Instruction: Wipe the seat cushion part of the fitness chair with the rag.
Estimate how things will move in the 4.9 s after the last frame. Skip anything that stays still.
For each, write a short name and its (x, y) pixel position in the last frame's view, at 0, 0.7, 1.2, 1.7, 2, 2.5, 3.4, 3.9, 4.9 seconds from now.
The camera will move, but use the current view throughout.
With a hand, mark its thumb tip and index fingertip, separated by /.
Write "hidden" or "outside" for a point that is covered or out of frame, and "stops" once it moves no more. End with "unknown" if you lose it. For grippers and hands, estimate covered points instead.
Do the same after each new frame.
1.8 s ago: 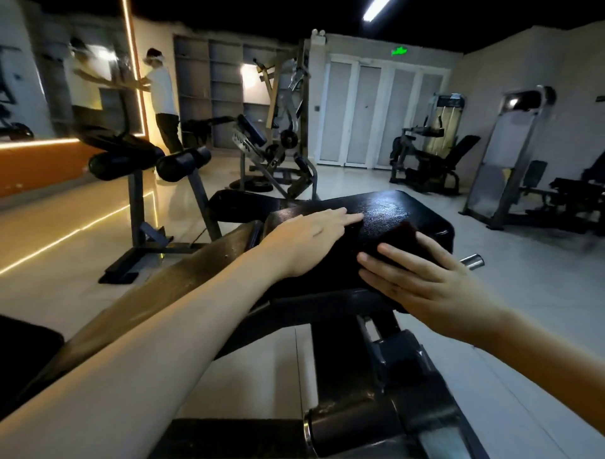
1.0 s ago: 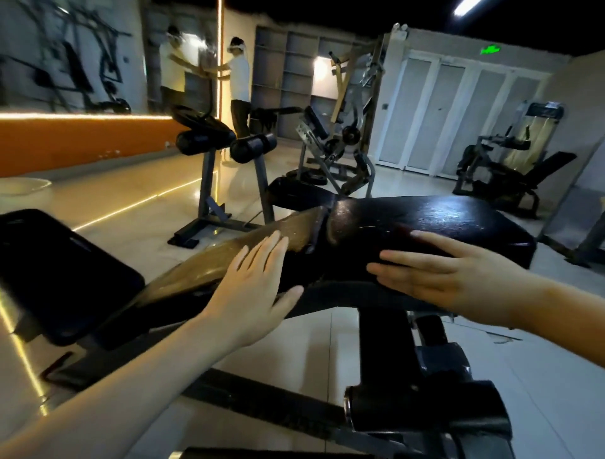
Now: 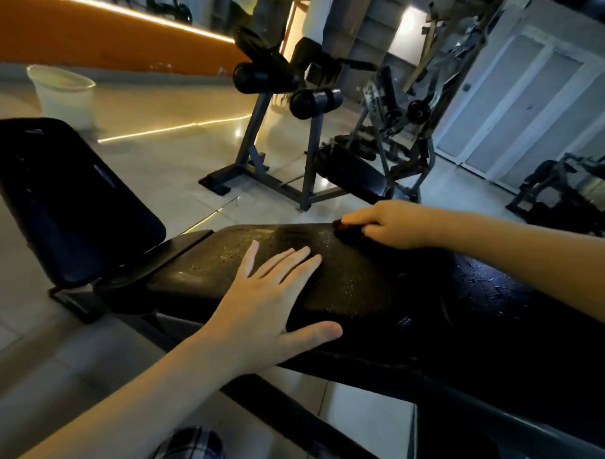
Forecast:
dark red rag: (357, 235) (351, 243) (373, 275) (337, 254) (354, 276) (326, 242) (289, 235) (362, 278) (353, 284)
left hand: (338, 323)/(325, 247) (337, 334)/(322, 243) (333, 332)/(325, 242) (335, 331)/(316, 241) (338, 336)/(314, 239) (339, 334)/(306, 222) (335, 330)/(300, 236) (337, 334)/(297, 241) (329, 352)/(298, 246)
right hand: (362, 227)/(336, 222) (357, 236)/(333, 229) (379, 259)/(343, 251) (318, 233)/(312, 234) (357, 261)/(324, 258) (302, 233)/(292, 234) (287, 227)/(266, 226) (383, 281)/(330, 274) (371, 281)/(321, 278)

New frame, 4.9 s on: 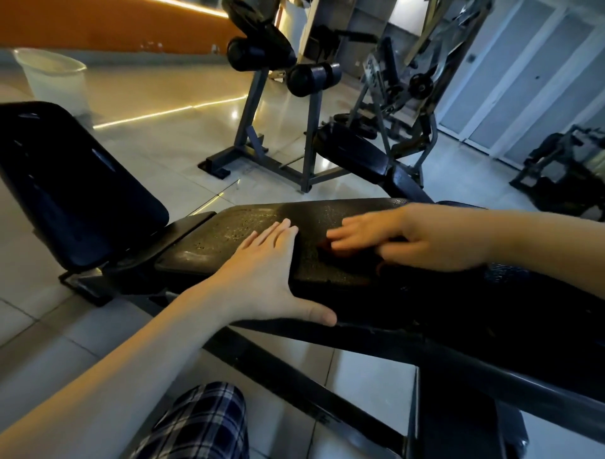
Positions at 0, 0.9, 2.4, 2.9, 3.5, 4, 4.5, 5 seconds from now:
dark red rag: (357, 256) (325, 233) (330, 272) (289, 213) (313, 265) (267, 214) (284, 235) (243, 217)
left hand: (335, 321)/(302, 222) (292, 257)/(278, 224) (277, 259)/(258, 226) (276, 258)/(258, 226) (271, 267)/(240, 229) (270, 265)/(227, 234) (279, 266)/(231, 248) (272, 268)/(230, 238)
right hand: (375, 253)/(326, 251) (333, 229)/(295, 229) (355, 275)/(296, 276) (286, 202)/(264, 203) (335, 260)/(281, 263) (262, 205)/(240, 207) (292, 227)/(255, 231) (237, 212)/(211, 218)

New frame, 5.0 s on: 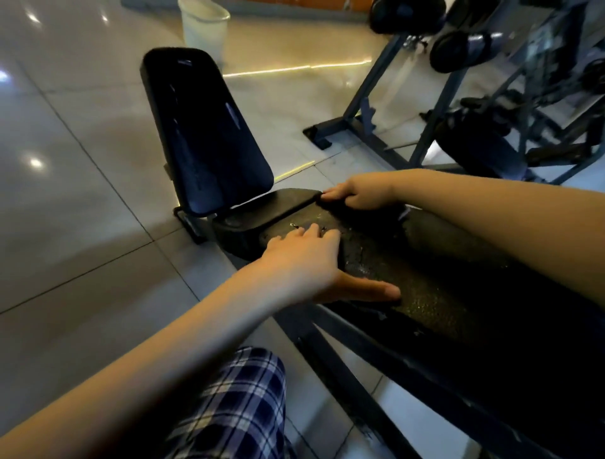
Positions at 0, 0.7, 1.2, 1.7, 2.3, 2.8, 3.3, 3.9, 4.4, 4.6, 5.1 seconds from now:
dark red rag: (352, 208) (353, 217) (384, 235) (347, 216) (339, 211) (361, 258) (302, 233) (290, 238) (358, 274) (305, 246) (422, 299)
left hand: (390, 294)/(338, 234) (326, 277)/(303, 218) (283, 271)/(276, 216) (312, 255)/(292, 215) (311, 258)/(291, 216) (312, 272)/(277, 214) (304, 269)/(265, 211) (302, 269)/(269, 216) (294, 265)/(288, 212) (295, 267)/(282, 219) (313, 283)/(311, 222)
right hand: (347, 202)/(318, 200) (361, 216)/(325, 210) (400, 238)/(352, 230) (351, 213)/(315, 207) (333, 204)/(304, 202) (381, 257)/(329, 253) (306, 229)/(270, 226) (288, 230)/(255, 236) (380, 271)/(322, 273) (311, 240)/(273, 237) (451, 301)/(379, 303)

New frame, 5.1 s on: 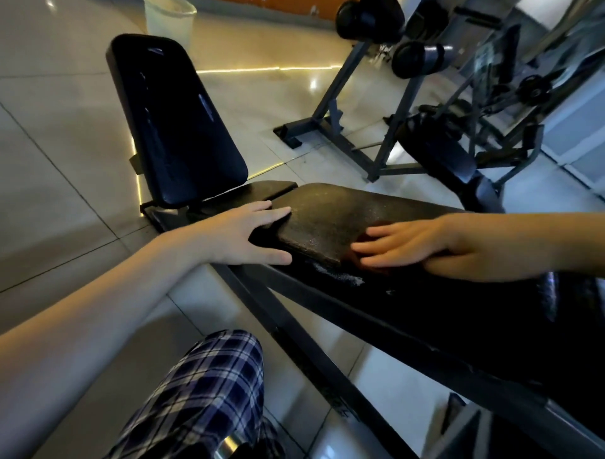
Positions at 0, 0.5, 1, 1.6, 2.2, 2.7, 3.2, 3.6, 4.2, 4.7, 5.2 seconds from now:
dark red rag: (392, 263) (316, 241) (461, 294) (335, 259) (365, 233) (329, 212) (296, 232) (252, 226) (231, 233) (324, 254) (348, 261)
left hand: (294, 258)/(289, 207) (295, 268)/(295, 207) (285, 260)/(298, 203) (299, 268)/(303, 211) (334, 277)/(322, 215) (301, 264)/(282, 208) (252, 251)/(244, 213) (250, 244)/(241, 222) (224, 273)/(231, 202) (263, 278)/(281, 210) (264, 277)/(282, 211)
right hand: (416, 264)/(356, 268) (325, 236)/(283, 237) (485, 297)/(417, 290) (356, 258)/(307, 260) (367, 230)/(323, 229) (338, 206)/(299, 203) (302, 224)/(263, 221) (263, 216)/(228, 219) (242, 254)/(237, 257) (340, 314)/(336, 321) (369, 329)/(358, 332)

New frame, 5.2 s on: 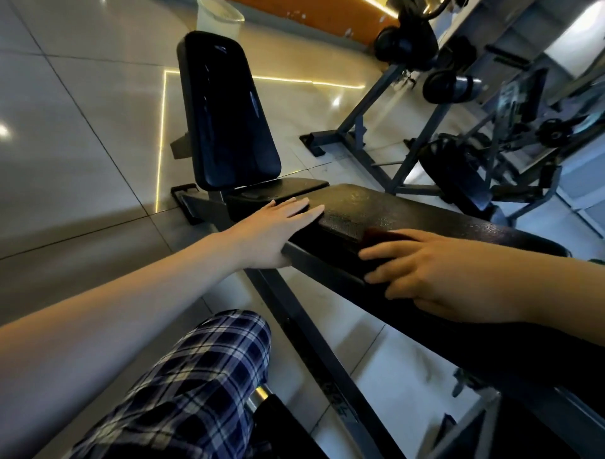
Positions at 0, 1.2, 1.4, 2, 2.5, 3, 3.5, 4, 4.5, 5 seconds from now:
dark red rag: (386, 246) (334, 236) (315, 231) (378, 241) (424, 256) (288, 210) (319, 223) (352, 237) (288, 213) (296, 221)
left hand: (298, 259)/(323, 201) (306, 259)/(328, 204) (305, 262)/(321, 203) (321, 250)/(347, 206) (301, 238)/(343, 206) (269, 213)/(293, 185) (263, 235)/(284, 190) (258, 228)/(285, 192) (259, 230)/(283, 200) (255, 232)/(285, 191)
right hand: (401, 305)/(387, 311) (348, 261)/(332, 267) (328, 252)/(316, 259) (377, 287)/(357, 287) (444, 334)/(420, 329) (298, 247)/(284, 240) (330, 273)/(308, 268) (382, 303)/(336, 287) (315, 262)/(287, 254) (314, 263)/(300, 264)

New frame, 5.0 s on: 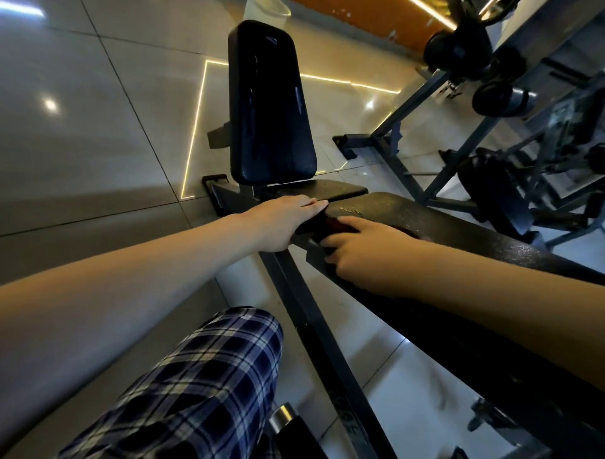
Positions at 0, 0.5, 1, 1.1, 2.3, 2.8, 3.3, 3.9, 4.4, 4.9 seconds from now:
dark red rag: (337, 227) (389, 277) (393, 250) (405, 283) (395, 258) outside (542, 323) (552, 263) (593, 341) (456, 222)
left hand: (290, 233)/(326, 194) (292, 231)/(325, 192) (314, 254)/(343, 195) (336, 267)/(366, 207) (378, 245)/(422, 233) (482, 289)/(486, 261) (496, 284)/(523, 272) (508, 295)/(511, 261) (548, 285)/(493, 242) (487, 261)/(430, 223)
right hand: (352, 275)/(334, 273) (413, 321)/(396, 319) (390, 299)/(371, 298) (445, 336)/(415, 332) (414, 312)/(401, 304) outside (573, 415)/(524, 398) (577, 262)/(530, 245) outside/(548, 322) (469, 220)/(443, 210)

